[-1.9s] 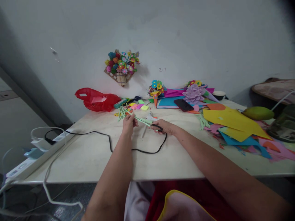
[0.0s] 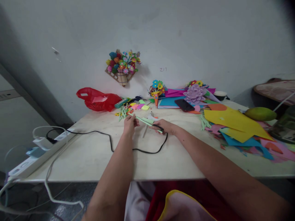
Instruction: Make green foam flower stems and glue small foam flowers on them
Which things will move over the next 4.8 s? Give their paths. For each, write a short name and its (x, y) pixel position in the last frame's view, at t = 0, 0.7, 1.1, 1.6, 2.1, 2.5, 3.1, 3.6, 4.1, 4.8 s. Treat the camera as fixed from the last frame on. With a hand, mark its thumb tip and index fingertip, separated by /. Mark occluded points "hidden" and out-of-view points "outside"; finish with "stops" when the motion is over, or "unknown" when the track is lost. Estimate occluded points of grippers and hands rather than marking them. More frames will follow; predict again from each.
long green foam strip: (145, 122) (146, 122) (145, 122) (146, 123) (148, 124) (148, 124) (148, 124) (148, 124) (151, 125) (152, 125)

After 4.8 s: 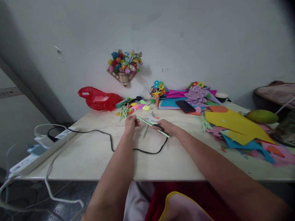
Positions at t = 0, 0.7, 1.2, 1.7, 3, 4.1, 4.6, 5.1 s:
black-handled scissors: (156, 126) (156, 126) (156, 126) (155, 123) (173, 120) stops
long green foam strip: (153, 126) (154, 126) (154, 126) (153, 126) (147, 131) (147, 131) (145, 128) (149, 123)
left hand: (138, 114)/(135, 117) (139, 115)/(137, 118) (139, 115)/(137, 117) (137, 115)/(136, 117) (135, 115)/(133, 117) (135, 115)/(134, 117) (131, 114)/(131, 117) (120, 116)/(121, 118)
right hand: (151, 129)/(154, 130) (151, 128)/(154, 130) (151, 129)/(155, 131) (151, 125)/(152, 128) (160, 120)/(158, 120) (189, 109)/(193, 103) (148, 131)/(151, 134) (149, 125)/(151, 126)

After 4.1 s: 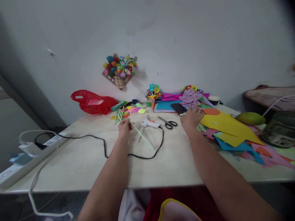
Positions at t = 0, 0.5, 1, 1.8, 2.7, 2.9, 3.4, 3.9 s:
long green foam strip: (142, 135) (140, 132) (145, 127) (133, 121) (135, 119) (133, 116) hidden hidden
bunch of green foam strips: (120, 114) (120, 114) (120, 114) (120, 112) (123, 111) (123, 111) (130, 112) (135, 113)
left hand: (130, 118)/(129, 121) (126, 118)/(126, 121) (115, 120)/(116, 122) (121, 119)/(116, 117) unknown
right hand: (184, 113)/(187, 107) (143, 135)/(146, 138) (145, 129)/(146, 130) (135, 125)/(135, 126) (135, 122)/(136, 123) (133, 120)/(134, 120) (131, 117)/(132, 119) (133, 111)/(133, 113)

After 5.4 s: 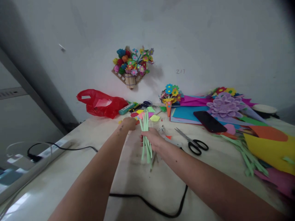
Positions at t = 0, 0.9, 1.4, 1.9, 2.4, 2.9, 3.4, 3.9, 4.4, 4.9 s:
bunch of green foam strips: (146, 136) (149, 140) (139, 146) (128, 157) (133, 154) (140, 158) stops
white hot glue gun: (164, 134) (164, 134) (164, 134) (164, 134) (162, 140) (163, 139) (162, 139) (162, 139) (165, 135) (174, 129)
pile of small foam flowers: (135, 122) (135, 133) stops
right hand: (141, 133)/(142, 131) (144, 134)/(145, 132) (136, 140)/(137, 134) (135, 148)/(131, 147) (170, 140)/(167, 135) (166, 143)/(167, 138) (168, 146)/(167, 139) (168, 146)/(168, 137) (169, 140)/(169, 137) (168, 136)/(168, 135)

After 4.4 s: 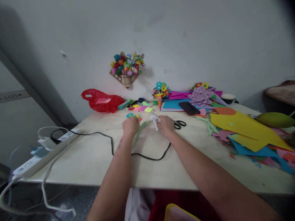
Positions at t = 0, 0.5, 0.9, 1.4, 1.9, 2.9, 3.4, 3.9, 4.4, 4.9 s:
white hot glue gun: (155, 118) (162, 114) (162, 114) (161, 116) stops
right hand: (158, 121)/(158, 119) (157, 119)/(158, 118) (156, 118)/(158, 119) (155, 119)/(156, 122) (154, 120)/(156, 124) stops

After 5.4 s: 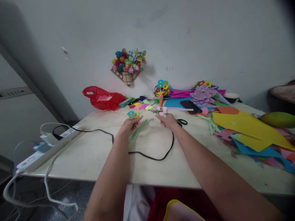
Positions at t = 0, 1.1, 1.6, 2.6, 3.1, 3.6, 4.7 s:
white hot glue gun: (162, 112) (159, 114) (160, 113) (161, 121) stops
single green foam stem: (135, 125) (135, 125) (131, 127) (127, 126) (128, 128) (132, 127) (137, 128)
small yellow foam flower: hidden hidden hidden (137, 117) (137, 116) (144, 115) (144, 114)
left hand: (140, 119)/(140, 119) (141, 119)/(140, 121) (138, 118)/(138, 118) (129, 116)/(129, 116) (128, 116)/(130, 115) (135, 116)/(135, 117) (141, 119)/(142, 120)
right hand: (156, 116)/(160, 120) (154, 118)/(158, 123) (156, 116)/(158, 120) (142, 123)/(142, 123) (136, 124)/(134, 124) (146, 116)/(146, 111) (146, 115)/(145, 115)

